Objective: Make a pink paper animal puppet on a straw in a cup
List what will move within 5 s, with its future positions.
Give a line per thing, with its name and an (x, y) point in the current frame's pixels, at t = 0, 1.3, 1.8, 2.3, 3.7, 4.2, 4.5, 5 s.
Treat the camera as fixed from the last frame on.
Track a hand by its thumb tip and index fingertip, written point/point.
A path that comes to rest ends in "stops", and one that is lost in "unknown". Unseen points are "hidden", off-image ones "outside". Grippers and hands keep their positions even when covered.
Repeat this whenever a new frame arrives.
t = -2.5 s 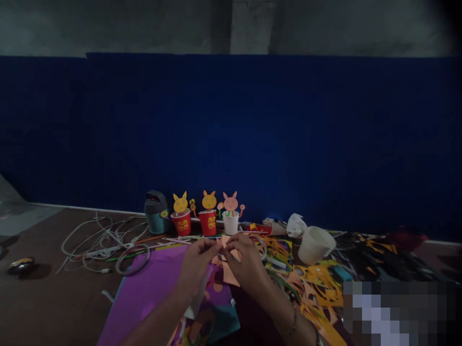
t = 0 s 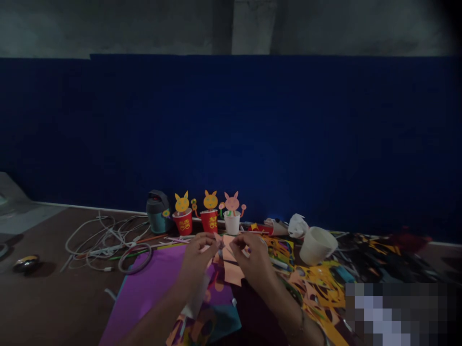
white cup with pink paper puppet: (195, 304) (195, 304) (195, 304) (195, 304) (206, 301) (214, 312) (214, 312) (221, 316)
small pink paper ear: (218, 240) (224, 248) (224, 249) (222, 242) hidden hidden hidden hidden
left hand: (222, 241)/(218, 250) (222, 246)/(224, 252) (223, 248)/(225, 253) (223, 242)/(223, 251) (219, 254)/(212, 262) (228, 262)/(218, 270) (226, 262)/(219, 270) (228, 264)/(225, 269)
right hand: (233, 245)/(231, 247) (230, 250)/(226, 260) (230, 251)/(228, 259) (231, 248)/(232, 257) (238, 235)/(237, 239) (230, 246)/(232, 247) (229, 251)/(230, 248) (231, 254)/(227, 241)

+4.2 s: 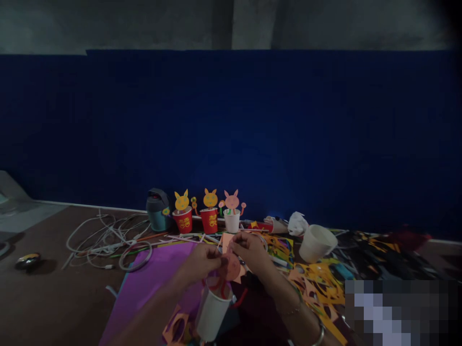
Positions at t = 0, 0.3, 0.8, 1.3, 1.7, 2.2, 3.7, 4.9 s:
white cup with pink paper puppet: (214, 309) (214, 309) (220, 314) (220, 292) (202, 257) (202, 259) (214, 300) (214, 300)
thin white tape roll: (257, 244) (257, 244) (257, 244) (257, 244) (257, 244) (257, 244) (250, 238) (234, 233)
small pink paper ear: hidden hidden hidden (215, 234) (187, 215) (188, 216) hidden hidden
left hand: (227, 260)/(217, 268) (226, 260)/(218, 267) (227, 262)/(225, 267) (220, 244)/(216, 248) (195, 222)/(194, 224) (196, 222)/(193, 229) (227, 246)/(226, 255) (230, 253)/(230, 262)
right hand: (230, 244)/(232, 245) (229, 249)/(230, 246) (231, 252)/(226, 239) (236, 241)/(228, 235) (224, 265)/(220, 266) (210, 285)/(202, 264) (249, 246)/(247, 246) (236, 248)/(228, 240)

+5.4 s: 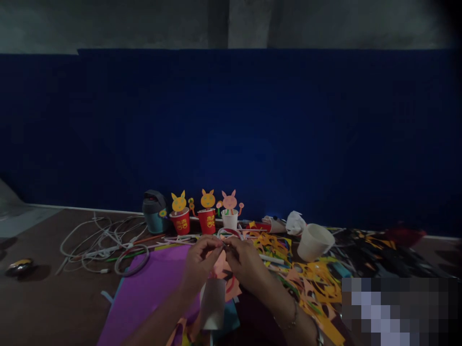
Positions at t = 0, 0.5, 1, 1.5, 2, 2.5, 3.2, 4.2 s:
left hand: (221, 247)/(220, 248) (219, 250)/(218, 246) (214, 254)/(213, 249) (215, 244)/(208, 238) (221, 246)/(216, 240) (224, 257)/(223, 248) (215, 241)/(216, 245) (219, 242)/(218, 248)
right hand: (228, 250)/(220, 247) (227, 251)/(221, 249) (224, 248)/(220, 255) (244, 247)/(240, 243) (234, 242)/(229, 244) (231, 242)/(228, 234) (224, 243)/(223, 249) (226, 243)/(225, 250)

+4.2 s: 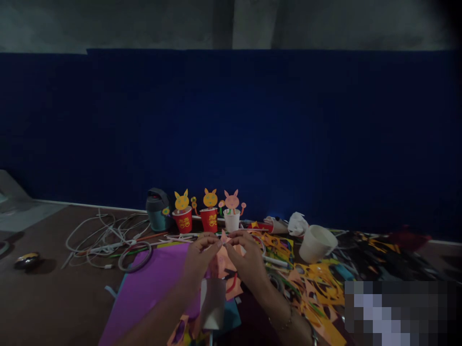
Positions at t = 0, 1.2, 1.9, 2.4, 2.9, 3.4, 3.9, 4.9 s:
left hand: (221, 241)/(220, 246) (224, 246)/(224, 251) (221, 242)/(222, 249) (221, 245)/(224, 252) (223, 249)/(225, 253) (223, 250)/(225, 254) (219, 243)/(222, 249) (222, 253)/(220, 239)
right hand: (229, 242)/(227, 249) (227, 248)/(229, 255) (230, 245)/(227, 252) (229, 245)/(225, 253) (232, 248)/(224, 254) (232, 249)/(225, 255) (243, 243)/(242, 249) (237, 242)/(236, 244)

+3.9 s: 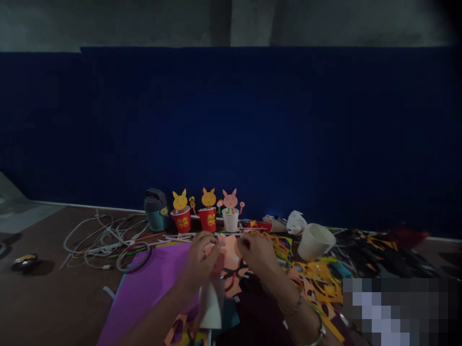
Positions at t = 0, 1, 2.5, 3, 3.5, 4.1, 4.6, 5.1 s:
white cup with pink paper puppet: (212, 303) (215, 301) (219, 301) (222, 301) (220, 304) (212, 286) (218, 274) (222, 246)
small pink paper ear: hidden hidden hidden hidden hidden (211, 232) (214, 227) (231, 208)
small pink paper ear: (221, 241) (231, 240) (231, 240) (231, 240) (231, 240) (221, 230) (224, 227) (240, 213)
left hand: (218, 242)/(220, 249) (221, 253)/(218, 239) (223, 252)/(219, 241) (227, 254)/(223, 250) (228, 255)/(222, 259) (215, 241)/(214, 239) (212, 234)/(212, 229) (214, 232)/(221, 235)
right hand: (241, 242)/(240, 248) (235, 242)/(235, 243) (230, 245)/(231, 243) (232, 249)/(231, 235) (229, 249)/(229, 236) (236, 241)/(231, 240) (227, 257)/(232, 255) (235, 231)/(240, 236)

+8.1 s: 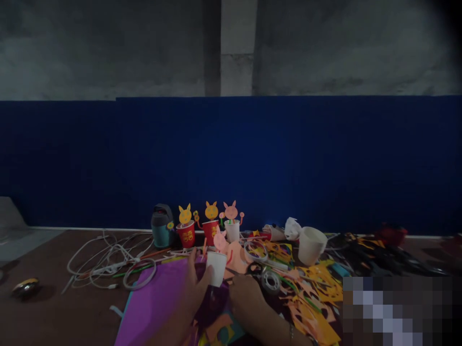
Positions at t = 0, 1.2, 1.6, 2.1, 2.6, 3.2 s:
thin white tape roll: (256, 251) (256, 251) (251, 242) (232, 261) (232, 263) (228, 270)
left hand: (207, 265)/(196, 250) (224, 287)/(229, 274) (210, 268)/(216, 273) (217, 276)/(222, 259) (221, 278)/(225, 278) (220, 281)/(221, 290)
right hand: (232, 299)/(231, 300) (236, 269)/(234, 282) (249, 251)/(247, 254) (230, 280)/(229, 284) (230, 279)/(228, 288) (233, 275)/(241, 294)

